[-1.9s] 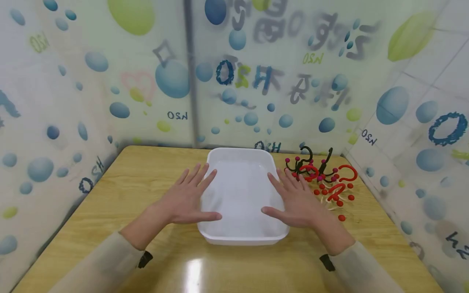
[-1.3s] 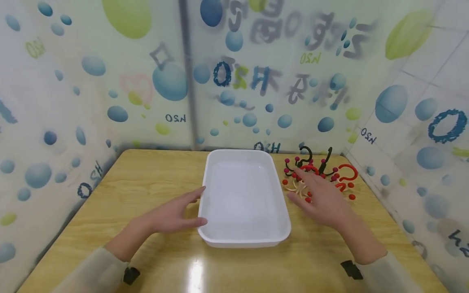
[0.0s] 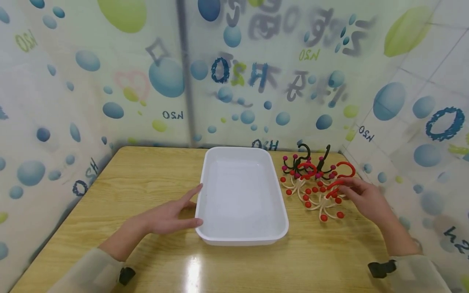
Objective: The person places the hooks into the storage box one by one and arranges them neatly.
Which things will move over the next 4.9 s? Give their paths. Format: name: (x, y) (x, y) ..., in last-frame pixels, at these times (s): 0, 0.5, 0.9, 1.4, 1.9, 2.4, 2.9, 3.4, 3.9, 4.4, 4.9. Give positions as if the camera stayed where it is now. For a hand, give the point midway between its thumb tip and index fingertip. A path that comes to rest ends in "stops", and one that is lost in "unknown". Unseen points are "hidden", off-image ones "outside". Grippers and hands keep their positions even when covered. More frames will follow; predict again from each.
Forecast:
cream and red multi-prong hook: (325, 200) (323, 197) (324, 193) (302, 182) (260, 165) (233, 164) (226, 165) stops
right hand: (335, 185) (335, 185) (335, 182) (311, 169) (265, 152) (235, 150) (228, 153) (232, 150) (266, 146) (308, 162) (310, 170)

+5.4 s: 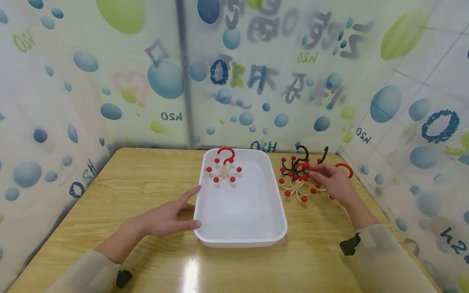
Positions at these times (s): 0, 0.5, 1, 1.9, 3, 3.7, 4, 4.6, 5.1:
cream and red multi-prong hook: (296, 183) (296, 174) (273, 163) (249, 166) stops
right hand: (307, 172) (305, 163) (281, 150) (254, 154) (259, 152) (317, 154) (342, 161) (345, 170) (347, 168)

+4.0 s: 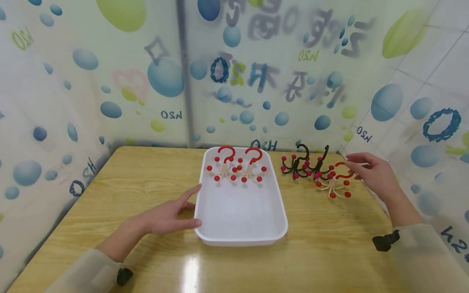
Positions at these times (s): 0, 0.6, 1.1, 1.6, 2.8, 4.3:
cream and red multi-prong hook: (334, 181) (334, 182) (337, 179) (327, 178) (231, 177) (229, 184)
right hand: (343, 160) (345, 169) (348, 167) (339, 162) (238, 160) (231, 168)

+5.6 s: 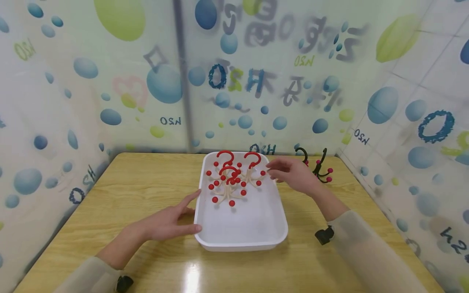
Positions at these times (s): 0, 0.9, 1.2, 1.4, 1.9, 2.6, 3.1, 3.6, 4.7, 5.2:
black multi-prong hook with pink tips: (319, 168) (319, 168) (319, 168) (319, 168) (317, 168) (327, 165) (331, 171) (304, 175) (255, 184) (253, 189)
right hand: (264, 171) (323, 165) (323, 160) (320, 157) (321, 155) (336, 154) (342, 157) (316, 161) (263, 168) (258, 174)

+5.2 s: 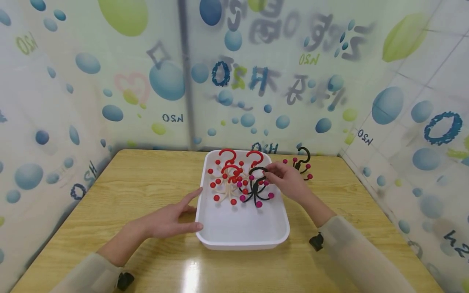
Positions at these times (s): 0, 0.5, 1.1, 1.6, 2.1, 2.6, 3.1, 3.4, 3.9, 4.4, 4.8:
black multi-prong hook with pink tips: (298, 165) (298, 165) (298, 165) (298, 165) (298, 165) (297, 166) (297, 167) (300, 171) (309, 186) (292, 195) (260, 201)
right hand: (261, 173) (262, 174) (275, 175) (297, 171) (312, 161) (306, 155) (304, 155) (308, 157) (316, 166) (301, 176) (269, 182)

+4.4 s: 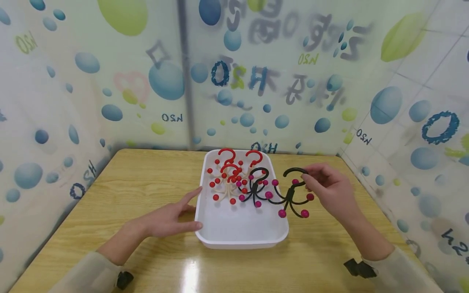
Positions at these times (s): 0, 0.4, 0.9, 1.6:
black multi-prong hook with pink tips: (291, 193) (259, 199) (245, 203) (243, 207)
right hand: (300, 175) (268, 181) (251, 187) (249, 193)

